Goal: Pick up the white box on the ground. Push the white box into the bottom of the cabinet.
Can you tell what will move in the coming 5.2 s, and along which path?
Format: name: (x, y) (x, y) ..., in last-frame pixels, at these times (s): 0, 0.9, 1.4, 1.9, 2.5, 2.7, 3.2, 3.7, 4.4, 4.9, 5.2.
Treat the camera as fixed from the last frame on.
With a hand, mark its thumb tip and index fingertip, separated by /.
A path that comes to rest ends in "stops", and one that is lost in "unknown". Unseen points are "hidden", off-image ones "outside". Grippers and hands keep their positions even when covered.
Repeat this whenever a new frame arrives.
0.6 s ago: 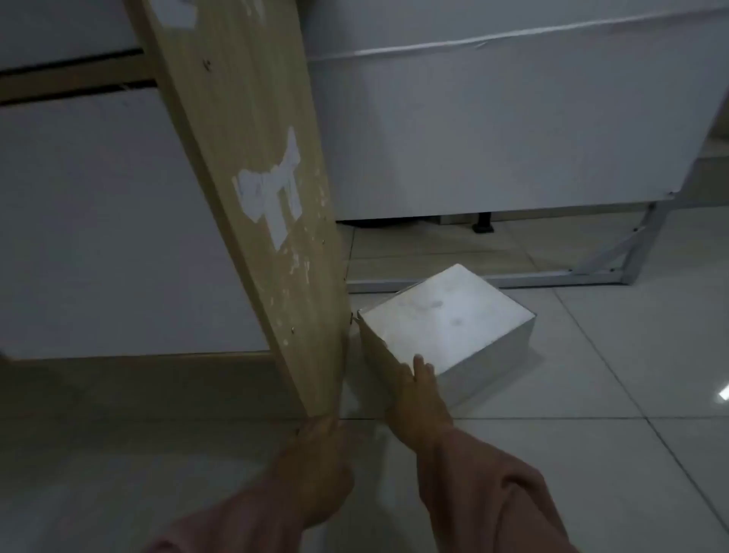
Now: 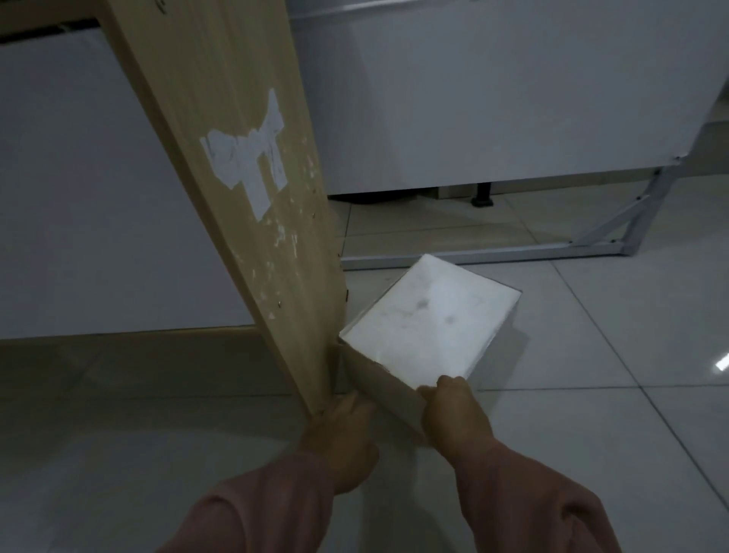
white cardboard box: (431, 333) (416, 355) (403, 407) (412, 413) (422, 409) (417, 420) (388, 452) outside outside outside (140, 550)
left hand: (375, 437)/(373, 401) (350, 392)/(346, 401) (330, 472)/(338, 486) (336, 433)/(346, 445) (356, 418)/(371, 447) (350, 434)/(364, 461) (292, 465)/(312, 498) outside outside outside outside
right hand: (440, 405)/(421, 390) (477, 410)/(487, 360) (483, 470)/(487, 413) (503, 451)/(494, 463) (510, 452)/(497, 463) (510, 466)/(497, 478) (497, 476)/(496, 509) outside outside outside outside/(253, 545)

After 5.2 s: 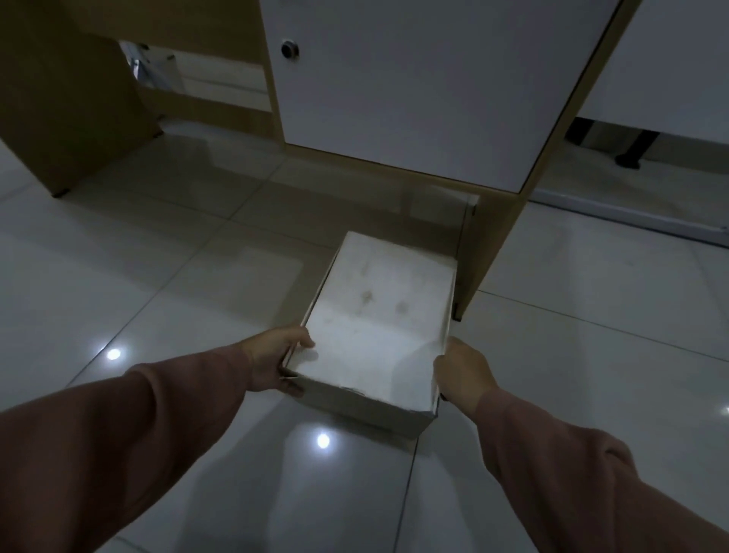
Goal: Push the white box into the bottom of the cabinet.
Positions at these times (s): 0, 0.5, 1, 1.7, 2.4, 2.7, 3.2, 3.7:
white cardboard box: (374, 328) (378, 324) (400, 293) (408, 276) (424, 240) (426, 230) (429, 220) (430, 217)
left hand: (317, 345)/(321, 346) (345, 440)/(341, 377) (362, 385)/(375, 318) (357, 396)/(373, 326) (404, 325)/(407, 272) (408, 309)/(410, 259) (424, 299)/(416, 248) (427, 294)/(417, 243)
right hand: (448, 361)/(442, 355) (388, 470)/(370, 407) (412, 387)/(382, 334) (397, 375)/(410, 326) (412, 317)/(426, 278) (414, 301)/(429, 268) (417, 300)/(432, 261) (416, 294)/(434, 261)

